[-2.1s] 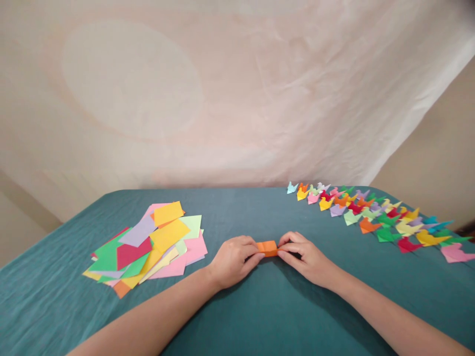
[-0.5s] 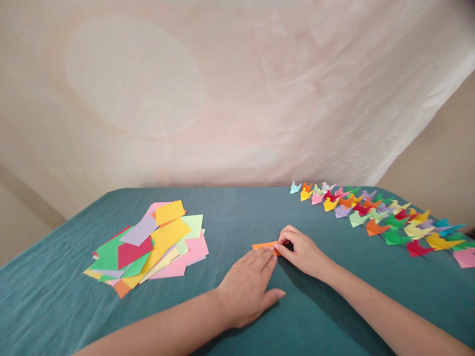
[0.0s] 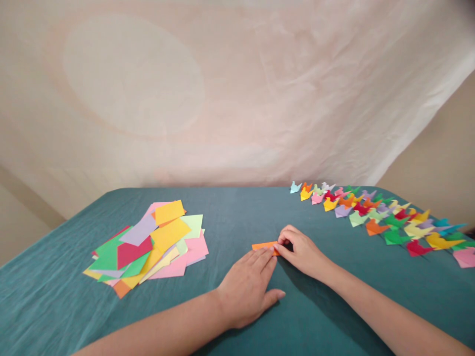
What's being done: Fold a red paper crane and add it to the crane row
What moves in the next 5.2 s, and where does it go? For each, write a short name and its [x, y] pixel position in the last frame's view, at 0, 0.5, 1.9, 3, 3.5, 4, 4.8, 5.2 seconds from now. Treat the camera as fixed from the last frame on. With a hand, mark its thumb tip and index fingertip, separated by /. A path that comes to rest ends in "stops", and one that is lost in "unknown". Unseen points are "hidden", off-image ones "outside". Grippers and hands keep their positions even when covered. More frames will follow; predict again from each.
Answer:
right hand: [278, 244]/[281, 248] [279, 245]/[278, 243] [280, 240]/[277, 244] [280, 255]/[271, 251] [282, 257]/[270, 252] [283, 260]/[268, 258] [286, 258]/[284, 264] [288, 257]/[286, 265]

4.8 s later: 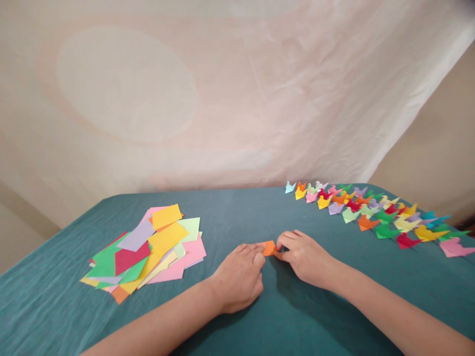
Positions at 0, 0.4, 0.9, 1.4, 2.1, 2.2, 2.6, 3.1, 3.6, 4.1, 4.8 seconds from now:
folded orange paper: [267, 247] [268, 247] [266, 246] [262, 249] [264, 250] [266, 250] [264, 251] [264, 249] [265, 252] [272, 232] [270, 249]
left hand: [262, 276]/[266, 267] [267, 275]/[275, 255] [268, 276]/[272, 256] [265, 271]/[263, 260] [263, 276]/[256, 267] [263, 278]/[256, 268] [260, 268]/[255, 266] [265, 259]/[265, 243] [264, 258]/[271, 245] [261, 245]/[261, 227] [255, 248]/[271, 240]
right hand: [281, 256]/[280, 262] [283, 255]/[282, 263] [277, 259]/[269, 257] [276, 258]/[272, 256] [282, 254]/[277, 259] [283, 251]/[278, 259] [280, 253]/[274, 253] [277, 255]/[268, 242] [278, 250]/[271, 250] [285, 234]/[279, 232] [279, 247]/[275, 244]

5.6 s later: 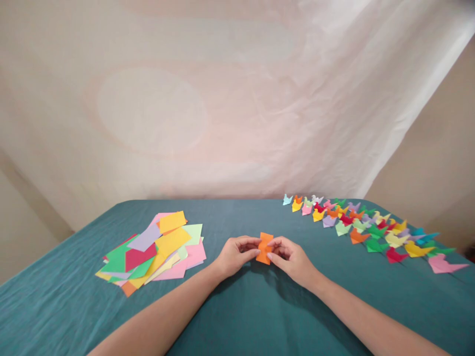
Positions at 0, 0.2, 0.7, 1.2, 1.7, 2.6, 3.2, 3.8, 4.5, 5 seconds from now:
folded orange paper: [264, 248] [262, 251] [262, 252] stops
left hand: [261, 253]/[262, 243] [261, 253]/[264, 243] [260, 252]/[265, 244] [260, 251]/[264, 244] [260, 252]/[265, 245] [261, 253]/[265, 249] [261, 254]/[264, 248] [262, 257]/[264, 253] stops
right hand: [269, 256]/[269, 249] [269, 259]/[265, 250] [272, 252]/[270, 243] [271, 256]/[269, 245] [271, 255]/[269, 247] [272, 252]/[267, 249] [272, 251]/[266, 250] [271, 251]/[267, 253] [271, 251]/[268, 262] [269, 256]/[268, 254]

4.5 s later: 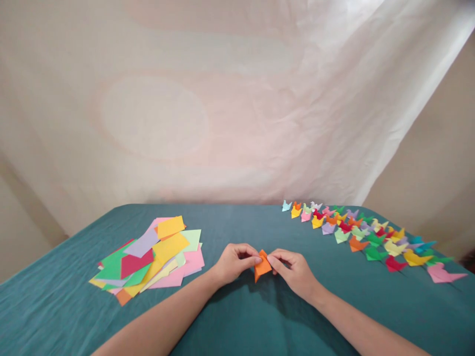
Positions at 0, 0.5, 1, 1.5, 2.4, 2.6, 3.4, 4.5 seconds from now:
left hand: [261, 261]/[261, 262] [260, 258]/[260, 259] [261, 258]/[261, 251] [261, 259]/[262, 255] [265, 262]/[262, 267] [265, 263]/[264, 266] [263, 259]/[263, 264] [260, 254]/[258, 261]
right hand: [271, 258]/[268, 270] [268, 263]/[268, 262] [268, 261]/[268, 258] [267, 262]/[265, 264] [269, 261]/[267, 266] stops

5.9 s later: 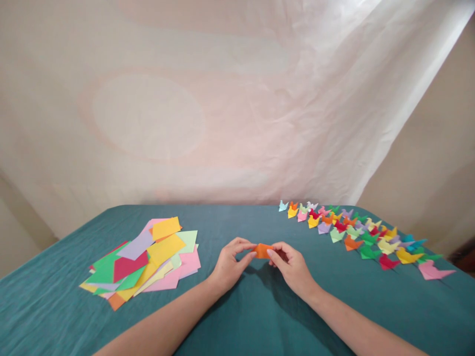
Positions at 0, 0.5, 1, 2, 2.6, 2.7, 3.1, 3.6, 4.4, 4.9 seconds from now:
folded orange paper: [263, 251] [263, 254] [265, 253] [261, 258] [260, 254] [259, 255] [260, 256] [262, 258] [264, 265] [264, 270]
left hand: [255, 253]/[259, 248] [258, 256]/[264, 250] [263, 266]/[270, 254] [263, 264]/[266, 256] [261, 260]/[263, 259] [261, 259]/[263, 259] [262, 261]/[264, 259] [260, 258]/[264, 261] [260, 260]/[258, 254] [260, 263]/[260, 255]
right hand: [270, 251]/[269, 254] [269, 254]/[267, 255] [269, 255]/[265, 257] [268, 259]/[259, 258] [267, 259]/[258, 255] [267, 259]/[258, 255] [267, 257]/[258, 255] [267, 256]/[259, 257] [267, 258]/[264, 266] [265, 258]/[263, 264]

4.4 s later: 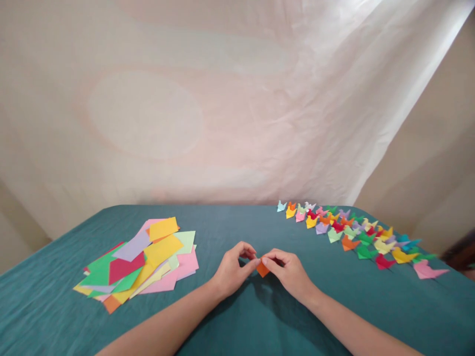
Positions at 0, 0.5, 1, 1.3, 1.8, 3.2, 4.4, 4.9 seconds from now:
left hand: [258, 261]/[257, 256] [258, 265]/[259, 256] [257, 267]/[261, 268] [258, 272]/[263, 275] [255, 280]/[264, 276] [251, 293]/[263, 287] unknown
right hand: [265, 260]/[262, 267] [263, 259]/[262, 265] [263, 259]/[262, 263] [262, 261]/[263, 263] [261, 261]/[263, 261] [269, 262]/[260, 262] [280, 283]/[257, 275] [280, 283]/[256, 274]

